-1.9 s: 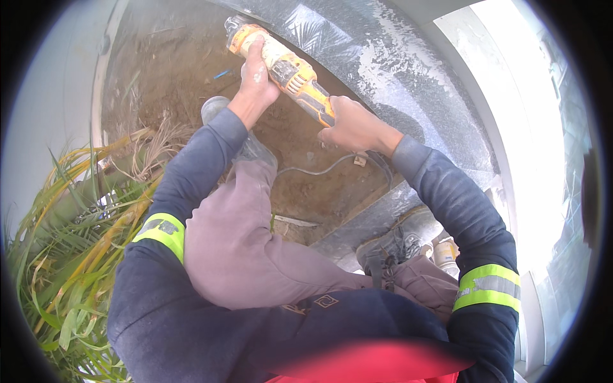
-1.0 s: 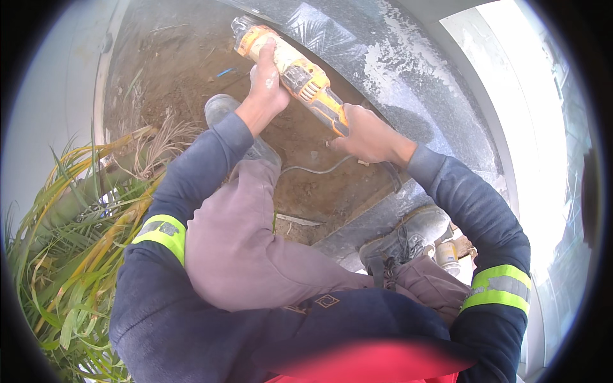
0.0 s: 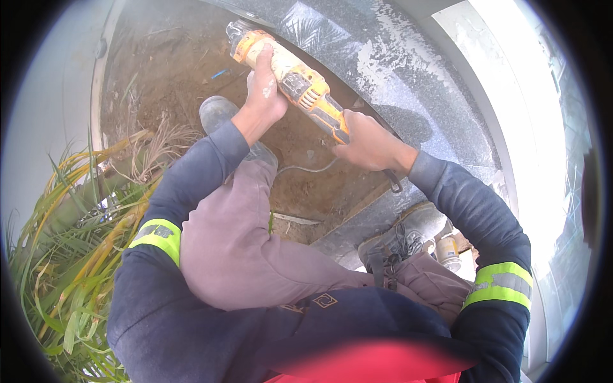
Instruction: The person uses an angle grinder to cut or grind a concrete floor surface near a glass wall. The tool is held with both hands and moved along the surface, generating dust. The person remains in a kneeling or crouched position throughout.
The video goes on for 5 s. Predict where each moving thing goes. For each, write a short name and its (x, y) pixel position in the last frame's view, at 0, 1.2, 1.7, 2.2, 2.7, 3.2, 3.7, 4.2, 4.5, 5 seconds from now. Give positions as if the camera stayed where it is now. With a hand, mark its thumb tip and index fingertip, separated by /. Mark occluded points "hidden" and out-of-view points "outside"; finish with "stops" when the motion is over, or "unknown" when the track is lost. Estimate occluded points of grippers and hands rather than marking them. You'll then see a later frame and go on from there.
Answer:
yellow angle grinder: (294, 83) (296, 85) (298, 87) (295, 81) (306, 96) (294, 81) (306, 96) (305, 90) (310, 100) (309, 95)
left hand: (266, 49)/(281, 51) (269, 49)/(285, 53) (270, 50)/(286, 54) (268, 46)/(283, 49) (274, 55)/(292, 58) (270, 46)/(284, 50) (277, 56)/(293, 59) (272, 52)/(290, 54) (278, 59)/(296, 61) (277, 54)/(295, 57)
right hand: (337, 148)/(348, 131) (340, 150)/(350, 133) (341, 153)/(352, 135) (335, 147)/(347, 127) (348, 163)/(361, 146) (335, 148)/(347, 129) (348, 164)/(359, 145) (344, 158)/(357, 139) (349, 168)/(362, 150) (347, 166)/(362, 145)

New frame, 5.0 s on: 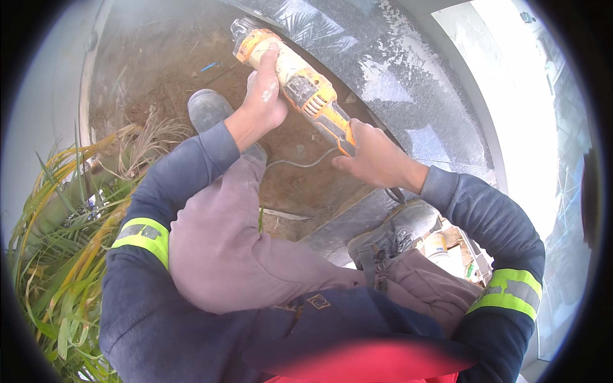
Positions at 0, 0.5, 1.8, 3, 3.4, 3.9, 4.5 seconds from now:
yellow angle grinder: (301, 89) (297, 87) (311, 103) (306, 92) (305, 93) (304, 99) (296, 86)
left hand: (269, 47)/(287, 51) (265, 47)/(285, 52) (281, 60)/(296, 63) (281, 51)/(294, 56) (280, 53)/(292, 56) (280, 56)/(290, 59) (268, 50)/(278, 53)
right hand: (338, 162)/(353, 141) (336, 158)/(349, 138) (347, 173)/(361, 153) (349, 156)/(354, 141) (351, 161)/(353, 141) (347, 167)/(355, 145) (332, 154)/(344, 134)

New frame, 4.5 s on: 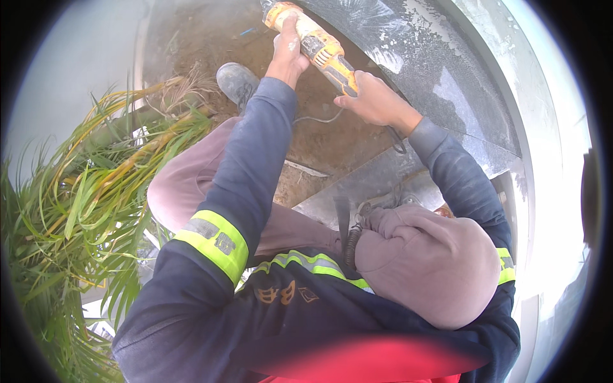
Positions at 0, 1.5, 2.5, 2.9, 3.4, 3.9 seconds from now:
yellow angle grinder: (313, 45) (317, 51) (316, 49) (325, 62) (318, 49) (324, 58)
left hand: (291, 16)/(303, 20) (295, 19)/(306, 23) (295, 17)/(307, 22) (302, 25)/(313, 28) (296, 18)/(308, 22) (301, 24)/(312, 27)
right hand: (337, 103)/(356, 89) (340, 108)/(360, 97) (338, 108)/(357, 97) (347, 123)/(368, 107) (340, 108)/(361, 99) (348, 116)/(368, 104)

